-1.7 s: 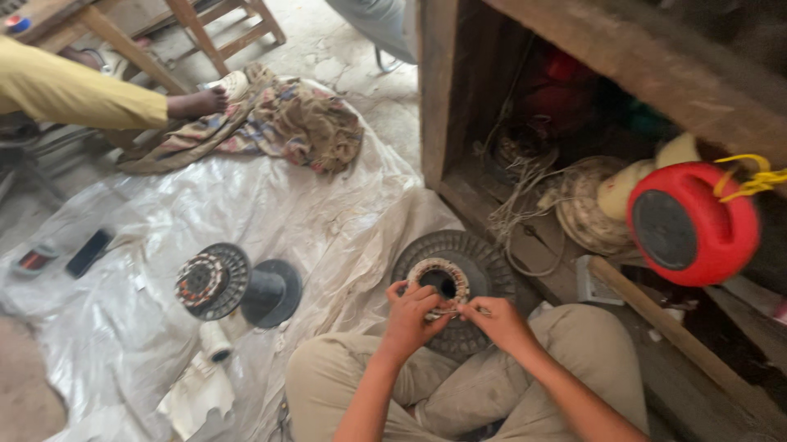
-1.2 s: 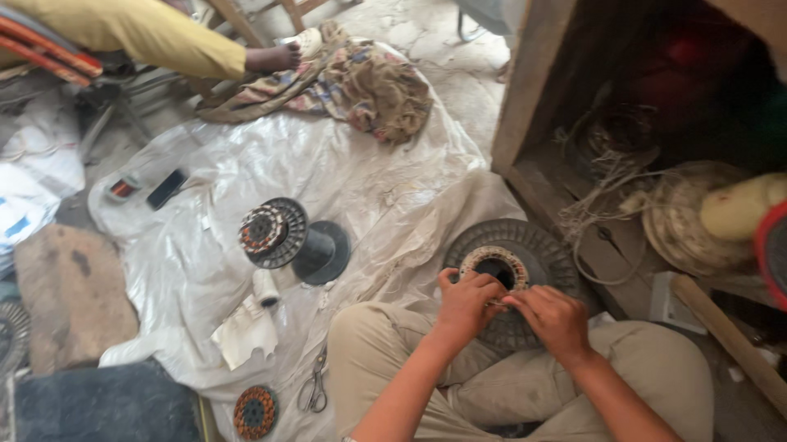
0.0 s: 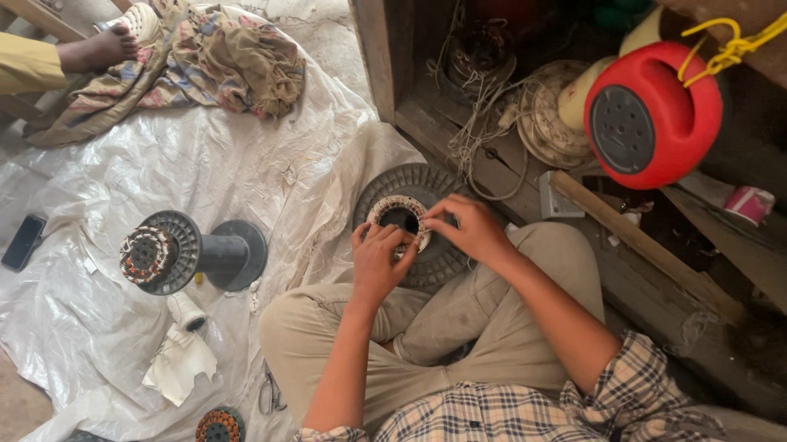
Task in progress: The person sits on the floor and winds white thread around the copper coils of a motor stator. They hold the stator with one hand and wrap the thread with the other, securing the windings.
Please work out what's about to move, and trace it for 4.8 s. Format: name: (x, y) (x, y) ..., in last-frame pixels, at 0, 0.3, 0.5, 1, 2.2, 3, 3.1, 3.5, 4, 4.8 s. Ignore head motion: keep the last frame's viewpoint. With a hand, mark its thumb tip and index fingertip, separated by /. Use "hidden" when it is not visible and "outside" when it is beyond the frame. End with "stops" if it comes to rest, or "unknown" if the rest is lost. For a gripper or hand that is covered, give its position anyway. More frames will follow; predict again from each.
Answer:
length of white thread: (418, 232) (444, 226) (449, 233) (453, 247) (459, 240) (433, 226) (432, 225) (432, 226) (432, 226) (438, 231)
left hand: (416, 242)/(409, 244) (413, 235)/(407, 238) (407, 229)/(402, 229) (401, 223)/(394, 220) (397, 219)/(394, 219) stops
right hand: (428, 225)/(432, 217) (472, 220)/(467, 203) (489, 237)/(485, 211) (519, 293)/(509, 286) (545, 317)/(530, 307) (435, 251)/(437, 246) (432, 250)/(435, 245) (440, 251)/(440, 243) (433, 249)/(432, 237) (428, 264)/(430, 258)

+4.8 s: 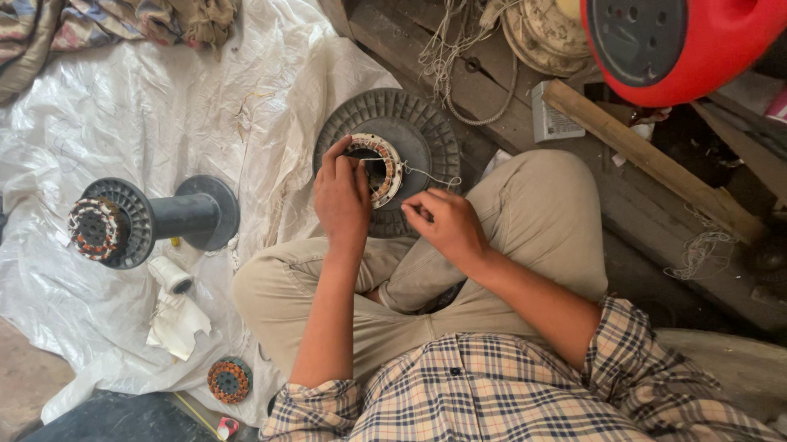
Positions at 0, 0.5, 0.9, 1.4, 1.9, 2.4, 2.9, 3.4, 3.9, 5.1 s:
length of white thread: (414, 171) (406, 171) (405, 171) (385, 178) (371, 160) (400, 188) (427, 214) (394, 219) (399, 202) (398, 203)
left hand: (360, 164)/(355, 167) (360, 163)/(355, 165) (358, 164)/(355, 164) (356, 161)/(355, 167) (356, 158)/(353, 160) (362, 157)/(363, 160) (385, 170)/(382, 169) (390, 179)/(386, 174) (390, 180)/(379, 171) (379, 195)/(377, 189)
right hand: (406, 210)/(408, 203) (392, 208)/(406, 197) (395, 213)/(392, 201) (390, 208)/(395, 186) (379, 169)/(380, 167) (434, 131)/(421, 137) (479, 263)/(473, 268) (406, 211)/(412, 199) (409, 205)/(415, 212) (401, 200)/(416, 192)

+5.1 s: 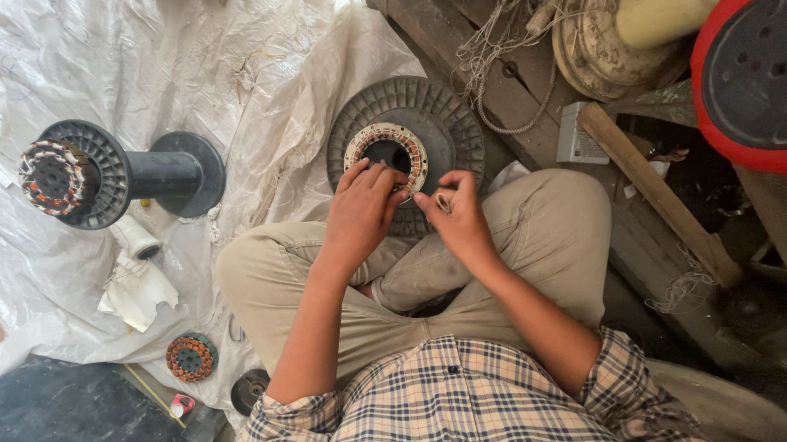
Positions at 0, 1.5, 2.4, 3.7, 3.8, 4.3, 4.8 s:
length of white thread: (418, 200) (413, 185) (447, 204) (455, 183) (453, 181) (426, 192) (427, 181)
left hand: (403, 191)/(401, 183) (410, 191)/(401, 184) (405, 186)/(397, 188) (417, 173)/(408, 177) (415, 172)/(404, 181) (407, 172)/(399, 179) (400, 166)/(397, 170)
right hand: (419, 196)/(435, 190) (428, 173)/(432, 194) (500, 244)/(482, 234) (454, 218)/(459, 213) (445, 212)/(451, 208) (415, 205)/(425, 191) (424, 202)/(430, 188)

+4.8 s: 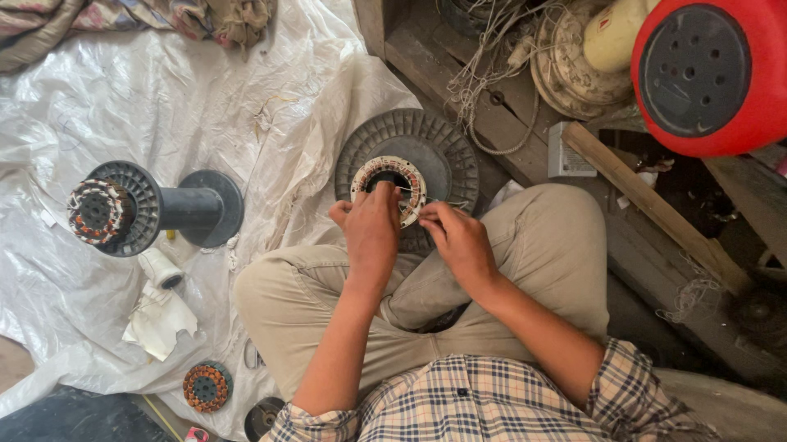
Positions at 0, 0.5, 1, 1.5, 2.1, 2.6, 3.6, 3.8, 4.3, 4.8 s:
length of white thread: (422, 204) (406, 201) (402, 195) (411, 222) (424, 241) (436, 246) (441, 247) (442, 250) (455, 241) (449, 250)
left hand: (396, 191)/(394, 195) (389, 191)/(391, 195) (391, 193)/(390, 195) (403, 200)/(401, 202) (421, 210)/(416, 207) (413, 221)/(420, 210) (406, 216)/(404, 204) (410, 211)/(406, 201) (415, 212)/(411, 208) (420, 226)/(409, 215)
right hand: (421, 223)/(425, 210) (416, 217)/(419, 204) (405, 217)/(408, 209) (452, 221)/(441, 217) (424, 261)/(417, 244) (453, 275)/(447, 257) (473, 281)/(470, 271) (471, 281)/(467, 272) (498, 274)/(488, 268) (489, 293)/(482, 284)

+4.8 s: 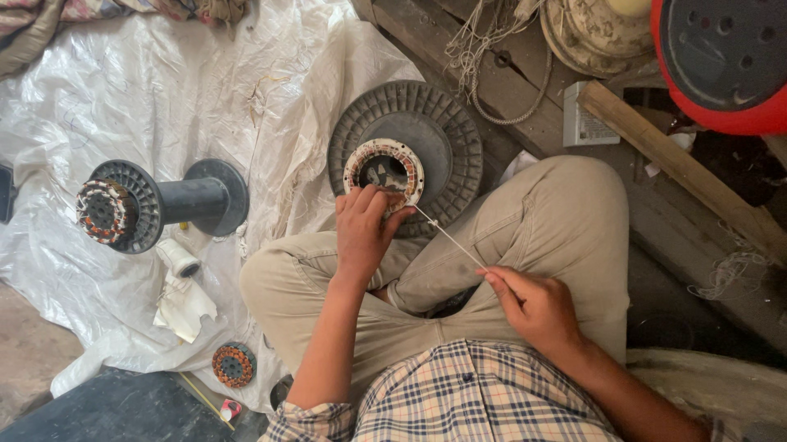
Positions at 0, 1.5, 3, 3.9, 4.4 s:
white-rimmed ring stator with copper coils: (384, 177) (381, 179) (364, 182) (374, 191) (373, 188)
length of white thread: (445, 235) (410, 211) (397, 198) (406, 181) (407, 176)
left hand: (412, 211)/(399, 200) (408, 213)/(397, 201) (398, 210)/(386, 204) (393, 189)/(386, 194) (392, 187)/(387, 192)
right hand: (490, 279)/(484, 269) (413, 222)/(433, 240) (391, 168)/(409, 181) (432, 169)/(424, 168) (429, 188)/(429, 182)

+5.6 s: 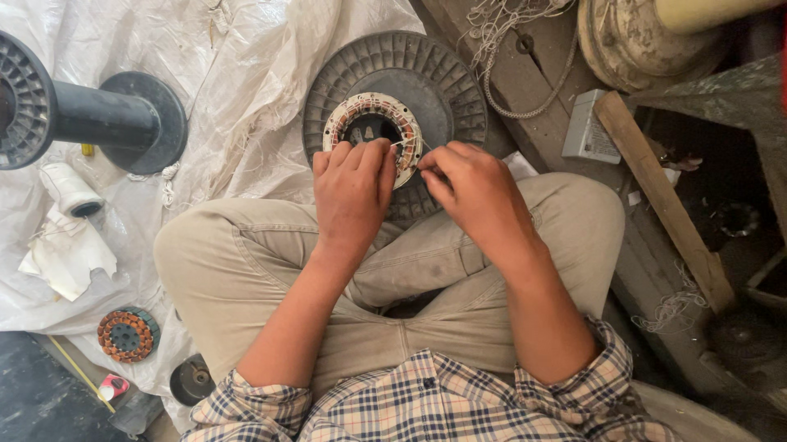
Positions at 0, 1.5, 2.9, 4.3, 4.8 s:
right hand: (426, 177)/(429, 166) (416, 164)/(427, 158) (420, 172)/(423, 161) (430, 168)/(435, 168) (414, 168)/(424, 160)

